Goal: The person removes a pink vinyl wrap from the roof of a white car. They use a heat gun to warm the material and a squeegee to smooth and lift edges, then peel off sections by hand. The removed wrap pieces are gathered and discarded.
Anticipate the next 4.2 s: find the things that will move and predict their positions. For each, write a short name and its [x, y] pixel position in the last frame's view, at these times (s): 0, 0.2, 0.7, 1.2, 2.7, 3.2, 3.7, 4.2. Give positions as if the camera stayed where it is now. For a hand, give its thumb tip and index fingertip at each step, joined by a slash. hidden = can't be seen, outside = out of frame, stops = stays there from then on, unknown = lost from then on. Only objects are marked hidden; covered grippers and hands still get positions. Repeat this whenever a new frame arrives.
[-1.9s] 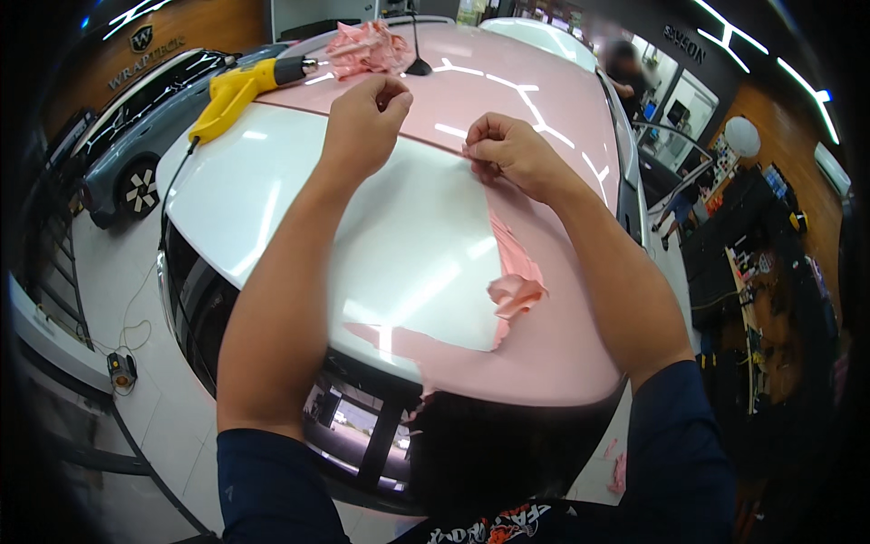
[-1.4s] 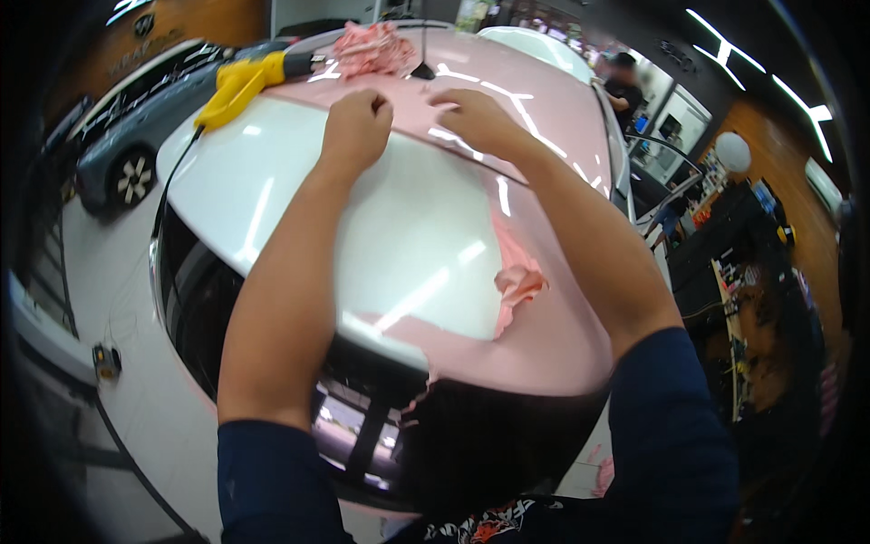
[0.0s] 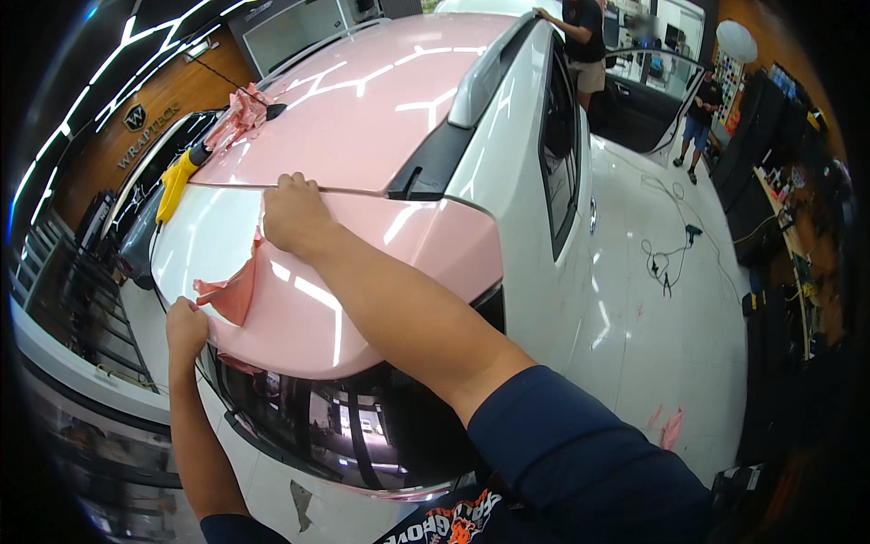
torn strip of pink vinyl: [207, 335] [205, 337] [210, 339] [206, 331] [205, 332] [211, 335] [220, 328] [219, 321]

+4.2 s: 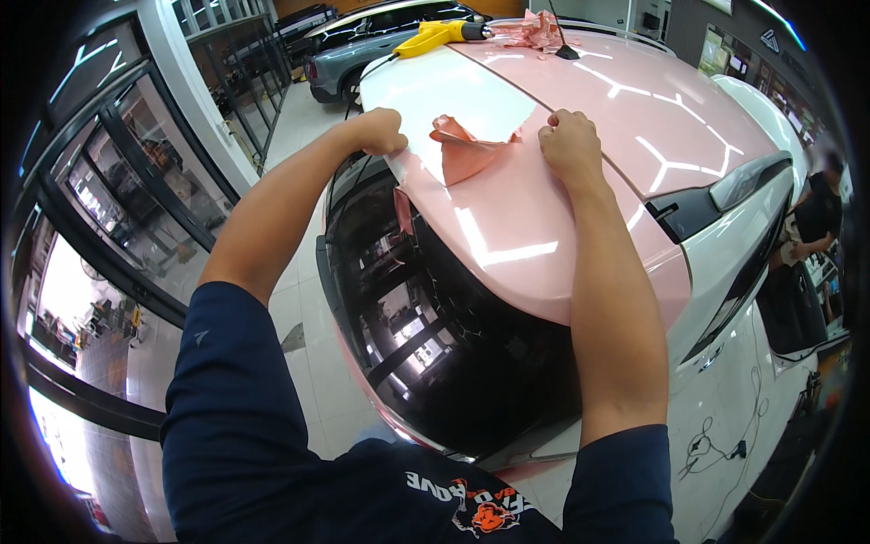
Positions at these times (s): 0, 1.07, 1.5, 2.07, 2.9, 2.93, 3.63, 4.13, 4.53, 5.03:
torn strip of pink vinyl: [405, 166] [397, 163] [405, 174] [415, 188] [452, 246] [449, 258] [477, 409] [392, 227] [442, 45] hidden
left hand: [395, 140]/[379, 140] [395, 140]/[388, 142] [399, 150]/[400, 154] [397, 205]/[378, 166] [449, 266]/[433, 270] [449, 285]/[433, 287] [479, 397]/[484, 412] [380, 178]/[419, 172] [393, 63]/[431, 43] [479, 145]/[467, 140]
right hand: [547, 129]/[553, 122] [548, 130]/[555, 124] [550, 128]/[555, 123] [465, 172]/[453, 139] [462, 244]/[460, 241] [462, 264]/[458, 259] [462, 436]/[486, 413] [377, 290]/[356, 226] [456, 58]/[439, 34] [579, 126]/[585, 127]

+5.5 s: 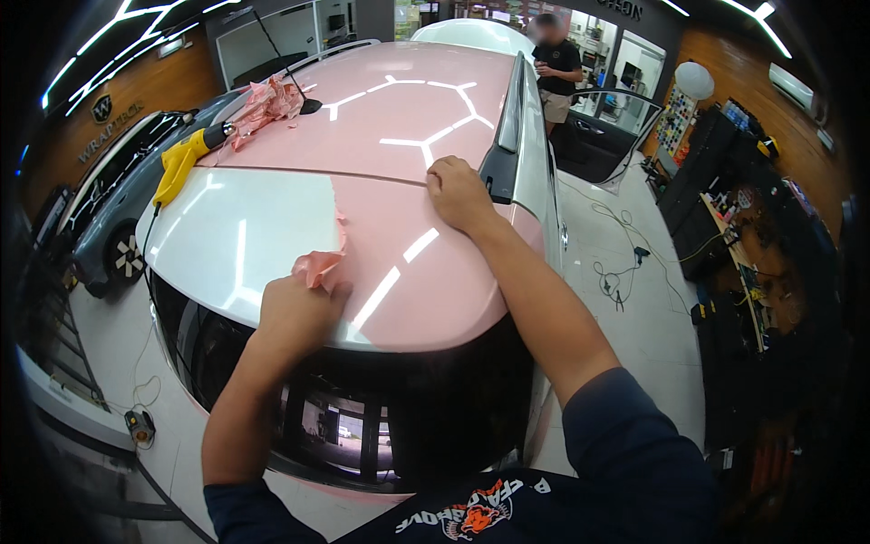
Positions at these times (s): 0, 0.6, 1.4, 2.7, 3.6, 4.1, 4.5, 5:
yellow heat gun: [182, 158] [182, 158] [182, 158] [182, 158] [168, 163] [196, 173] [206, 171] [206, 178]
crumpled pink vinyl wrap flap: [321, 267] [339, 243] [323, 242] [332, 239] stops
left hand: [342, 285]/[334, 263] [331, 269]/[324, 295] [341, 246]/[336, 282] [241, 202]/[241, 224] [158, 180]/[152, 190] [185, 199]/[176, 205] [200, 207]/[191, 206] [202, 232]/[185, 223]
right hand: [432, 177]/[431, 176] [407, 178]/[408, 175] [476, 224]/[474, 215] [404, 266]/[401, 238] [420, 266]/[417, 247] [567, 319]/[564, 310] [513, 508]/[516, 504] [497, 490]/[496, 489]

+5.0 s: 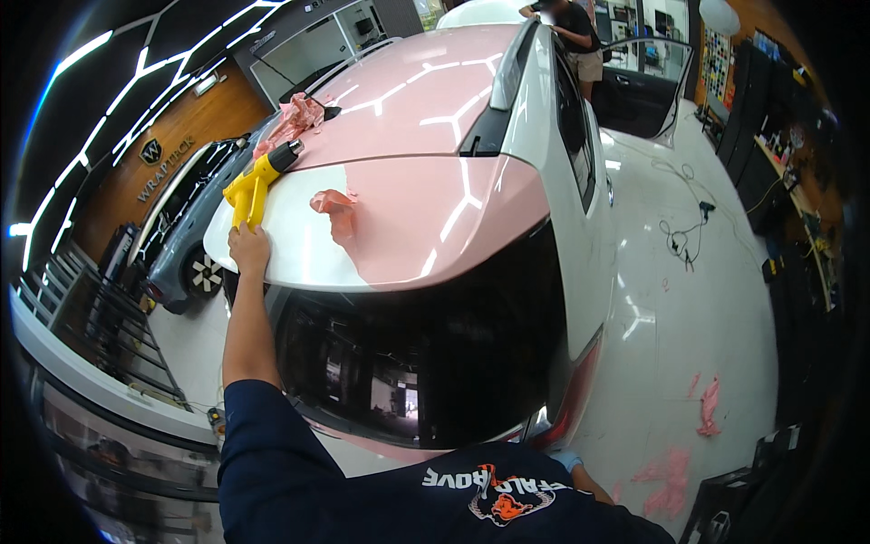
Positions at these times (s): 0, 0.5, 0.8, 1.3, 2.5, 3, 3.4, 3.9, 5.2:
slim utility knife: hidden hidden [649, 253] [393, 139] [360, 161] [360, 160] [370, 157] [400, 153] [484, 152]
left hand: [257, 227]/[242, 223] [263, 225]/[246, 217] [271, 222]/[253, 213] [299, 215]/[282, 216] [295, 219]/[278, 222] stops
right hand: [544, 459]/[545, 458] [623, 470]/[625, 468] [654, 292]/[652, 271] [412, 143]/[413, 138] [379, 154]/[374, 155] [383, 152]/[381, 157] [394, 150]/[393, 154] [421, 145]/[416, 147] [509, 147]/[499, 142]

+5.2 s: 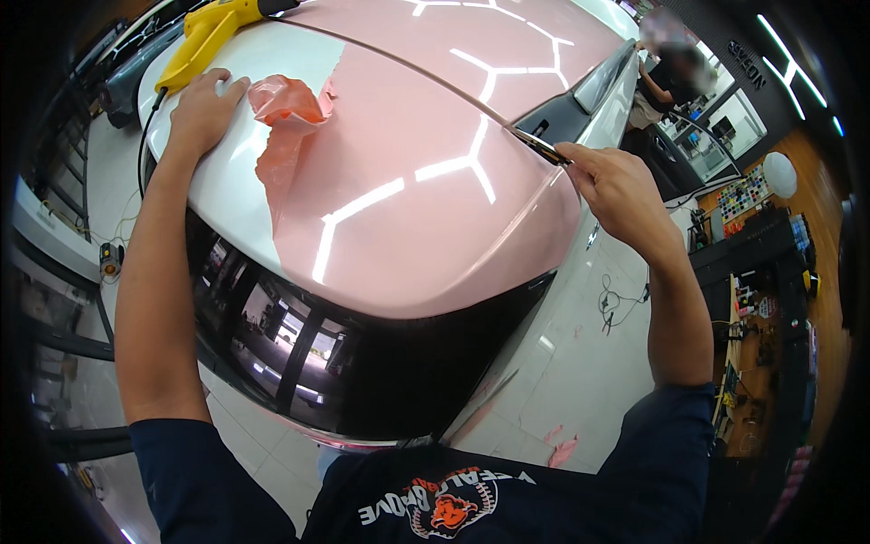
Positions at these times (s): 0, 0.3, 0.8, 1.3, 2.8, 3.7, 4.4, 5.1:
crumpled pink vinyl wrap flap: [290, 116] [290, 116] [290, 116] [290, 116] [290, 116] [289, 126] [273, 139] [324, 159]
slim utility knife: [541, 147] [562, 164] [529, 139] [531, 143] [455, 83] [521, 46] [529, 43] [416, 17]
left hand: [240, 84]/[223, 76] [236, 84]/[222, 75] [236, 85]/[221, 76] [230, 86]/[221, 76] [239, 83]/[221, 77] [331, 95]/[275, 108] [309, 103]/[262, 120] [357, 107]/[341, 128]
right hand: [577, 166]/[565, 149] [597, 184]/[586, 168] [561, 160]/[548, 142] [563, 162]/[551, 145] [490, 104]/[478, 86] [515, 77]/[509, 65] [506, 62]/[507, 71] [426, 15]/[454, 31]

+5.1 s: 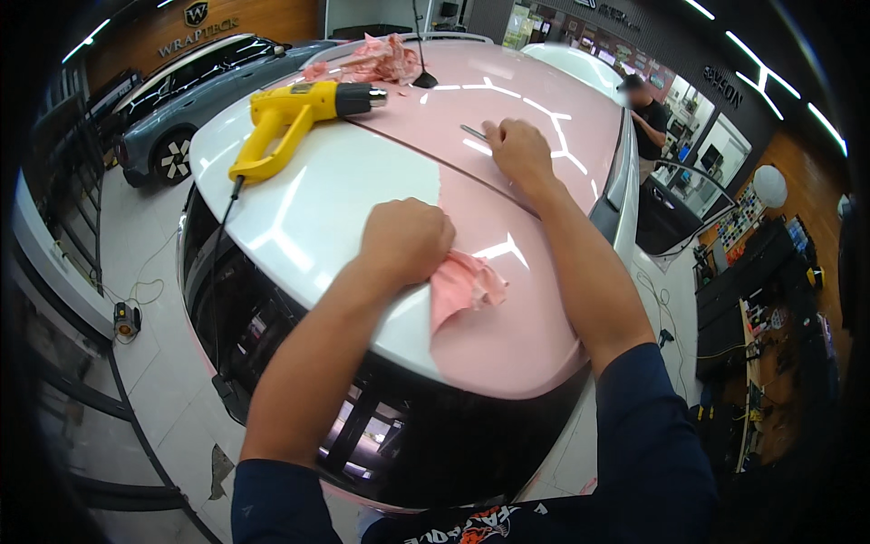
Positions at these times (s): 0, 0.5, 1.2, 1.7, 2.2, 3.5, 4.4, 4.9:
yellow heat gun: [292, 112] [301, 106] [318, 60] [709, 465] [679, 468] [789, 425] [746, 438] [760, 426]
slim utility knife: [476, 135] [491, 151] stops
left hand: [446, 224]/[428, 240] [323, 142]/[303, 116] [190, 110]/[260, 102] [589, 440]/[605, 445] [408, 492]/[396, 479] [226, 449]/[231, 453] [334, 485]/[328, 491] [450, 309]/[402, 243]
right hand: [482, 133]/[501, 144] [491, 218]/[496, 217] [475, 217]/[377, 195] [671, 514]/[667, 465] [680, 512]/[658, 471] [784, 433]/[778, 379] [762, 487]/[728, 450] [756, 474]/[735, 431]

